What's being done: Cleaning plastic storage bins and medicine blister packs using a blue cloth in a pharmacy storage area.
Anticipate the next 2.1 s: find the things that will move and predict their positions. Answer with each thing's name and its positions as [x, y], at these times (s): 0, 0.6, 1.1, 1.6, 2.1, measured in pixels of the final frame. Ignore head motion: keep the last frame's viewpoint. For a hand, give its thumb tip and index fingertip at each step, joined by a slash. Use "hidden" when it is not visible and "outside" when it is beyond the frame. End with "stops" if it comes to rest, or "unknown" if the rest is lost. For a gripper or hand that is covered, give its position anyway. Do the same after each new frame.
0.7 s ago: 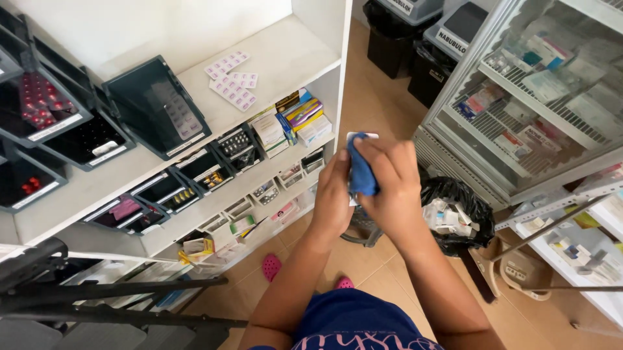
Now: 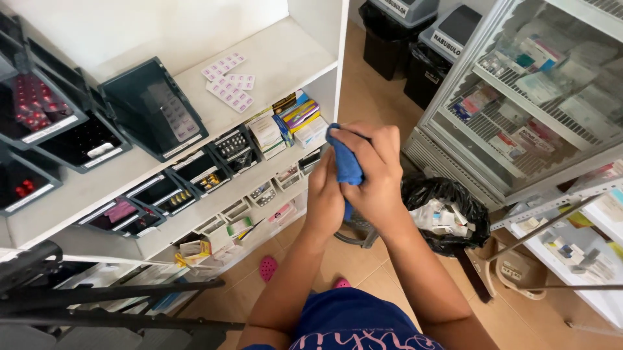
blue cloth: [347, 161] [361, 174] [352, 175] [357, 183] [356, 179]
silver blister pack of round pills: [353, 168] [350, 169] [344, 155] [352, 148] [344, 140]
left hand: [335, 159]/[349, 145] [338, 157]/[352, 140] [327, 148]/[348, 145] [334, 140]/[344, 117] [327, 140]/[348, 131]
right hand: [334, 149]/[331, 129] [351, 157]/[346, 143] [342, 159]/[340, 144] [346, 166]/[346, 150] [344, 170]/[346, 151]

